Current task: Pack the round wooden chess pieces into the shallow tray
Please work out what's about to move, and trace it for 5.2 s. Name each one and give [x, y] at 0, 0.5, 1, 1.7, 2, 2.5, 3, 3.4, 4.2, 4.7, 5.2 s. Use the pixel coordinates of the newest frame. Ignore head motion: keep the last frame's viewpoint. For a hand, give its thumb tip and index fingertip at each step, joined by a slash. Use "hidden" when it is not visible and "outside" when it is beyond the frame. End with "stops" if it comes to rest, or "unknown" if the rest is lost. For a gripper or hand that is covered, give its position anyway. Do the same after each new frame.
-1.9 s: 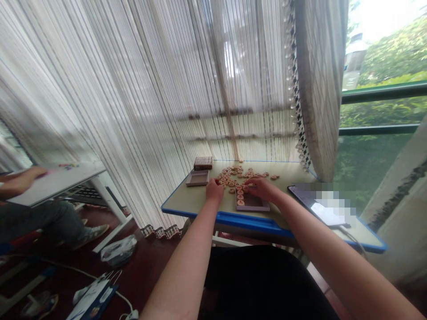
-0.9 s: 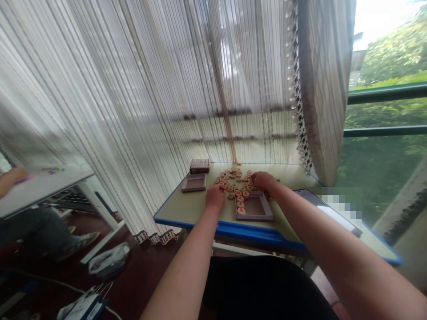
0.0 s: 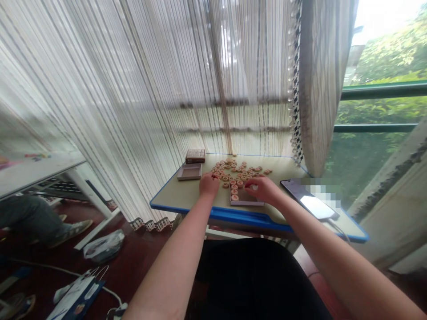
round wooden chess piece: [248, 186] [243, 190] stops
left hand: [214, 179]/[217, 178] [214, 180]/[217, 180] [215, 181]/[220, 181] [217, 181]/[220, 181] [216, 181]/[219, 181] [217, 180]/[218, 180] [224, 170]/[224, 162] [228, 164]/[231, 159] [229, 166]/[231, 165] [225, 164]/[228, 162] [220, 165]/[225, 161]
right hand: [247, 188]/[246, 188] [245, 193]/[242, 194] [243, 190]/[241, 188] [244, 191]/[242, 190] [243, 191]/[240, 190] [253, 178]/[252, 168] [257, 171]/[255, 169] [250, 169]/[246, 171] [251, 166]/[247, 172] [256, 166]/[252, 168] [263, 171]/[258, 165]

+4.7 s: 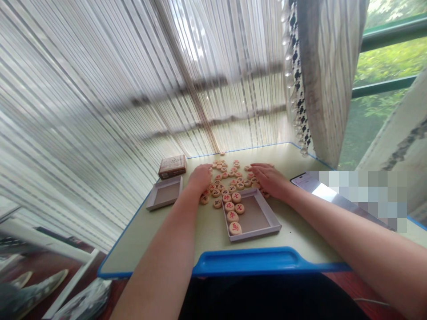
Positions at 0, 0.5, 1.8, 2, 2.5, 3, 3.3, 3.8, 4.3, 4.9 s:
left hand: [211, 171]/[215, 167] [205, 174]/[211, 167] [198, 173]/[206, 168] [199, 173]/[206, 168] [199, 172]/[207, 168] [200, 174]/[202, 173] [213, 187]/[211, 186] [211, 179]/[217, 173] [216, 182]/[219, 176] [218, 179]/[214, 179]
right hand: [254, 168]/[248, 169] [264, 171]/[255, 164] [264, 178]/[257, 181] [264, 181]/[257, 183] [266, 182]/[260, 185] [264, 175]/[259, 178] [254, 185]/[251, 185] [261, 181]/[255, 181] [253, 185]/[252, 187] [254, 187]/[252, 189]

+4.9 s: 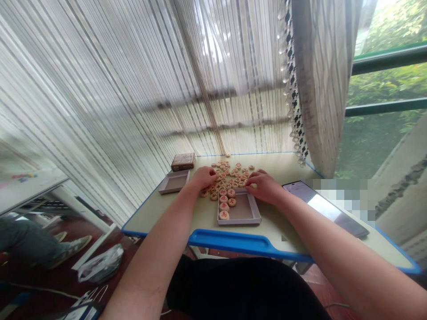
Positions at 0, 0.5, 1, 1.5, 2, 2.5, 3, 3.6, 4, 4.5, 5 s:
round wooden chess piece: hidden hidden hidden hidden hidden hidden [251, 177] [245, 176] [239, 197] [246, 196] [246, 194]
left hand: [218, 176]/[215, 177] [209, 171]/[214, 169] [207, 173]/[212, 169] [215, 173]/[220, 170] [216, 177]/[227, 173] [214, 175]/[221, 173] [213, 175]/[221, 174] [212, 173]/[216, 171] stops
right hand: [247, 186]/[245, 188] [248, 186]/[246, 188] [257, 181]/[253, 180] [260, 178]/[257, 174] [262, 180]/[257, 170] [249, 177]/[247, 171] [250, 177]/[248, 179] [246, 180]/[243, 178] [243, 201]/[237, 201] [251, 203]/[246, 201] [248, 199]/[246, 197]

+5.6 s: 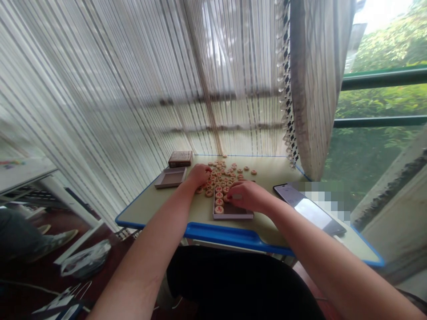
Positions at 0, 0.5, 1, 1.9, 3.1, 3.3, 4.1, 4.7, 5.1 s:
round wooden chess piece: hidden hidden hidden hidden hidden [206, 175] [218, 168] [231, 173] [239, 176]
left hand: [209, 172]/[212, 172] [209, 172]/[212, 172] [210, 173]/[213, 173] [198, 173]/[201, 171] [206, 173]/[206, 173] [207, 173]/[204, 174] [220, 169]/[218, 167] [231, 176]/[232, 172] [217, 165]/[215, 163]
right hand: [232, 200]/[228, 200] [230, 199]/[227, 197] [231, 192]/[228, 187] [241, 180]/[241, 171] [242, 175]/[242, 176] [242, 173]/[242, 175] [238, 181]/[237, 177] [235, 180]/[233, 174] [239, 180]/[240, 175]

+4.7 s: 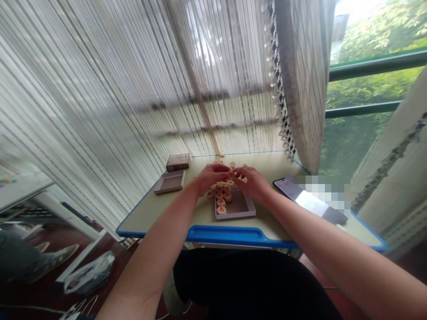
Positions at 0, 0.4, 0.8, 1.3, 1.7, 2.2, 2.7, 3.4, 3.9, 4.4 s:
round wooden chess piece: [230, 172] [239, 175] [239, 194] [236, 202] [233, 204] [229, 204] stops
left hand: [230, 175]/[231, 171] [215, 165]/[213, 163] [214, 172]/[213, 169] [208, 171]/[205, 170] [206, 169]/[206, 173] [206, 168]/[208, 176] [201, 176]/[202, 176] [205, 178]/[205, 179] [204, 176]/[205, 172] [205, 175]/[208, 167]
right hand: [234, 179]/[232, 173] [239, 178]/[239, 173] [240, 199]/[242, 195] [242, 202]/[240, 201] [239, 206]/[236, 202] [233, 206]/[234, 203] [232, 204]/[233, 201] [232, 187]/[234, 189] stops

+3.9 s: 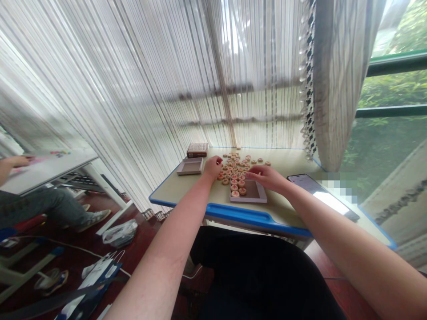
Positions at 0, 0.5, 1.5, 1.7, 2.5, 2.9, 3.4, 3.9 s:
round wooden chess piece: [221, 163] [223, 162] [245, 164] [246, 165] [242, 187] stops
left hand: [221, 164]/[222, 160] [223, 163]/[225, 157] [244, 164]/[244, 163] [245, 164]/[245, 165] [223, 160]/[220, 162] [219, 161]/[218, 163] [210, 156]/[211, 161] [215, 168]/[218, 166]
right hand: [248, 174]/[248, 177] [248, 174]/[249, 178] [248, 168]/[246, 161] [248, 169]/[246, 162] [244, 189]/[240, 188] [243, 192]/[241, 189] [243, 190]/[243, 189] [251, 173]/[250, 170]

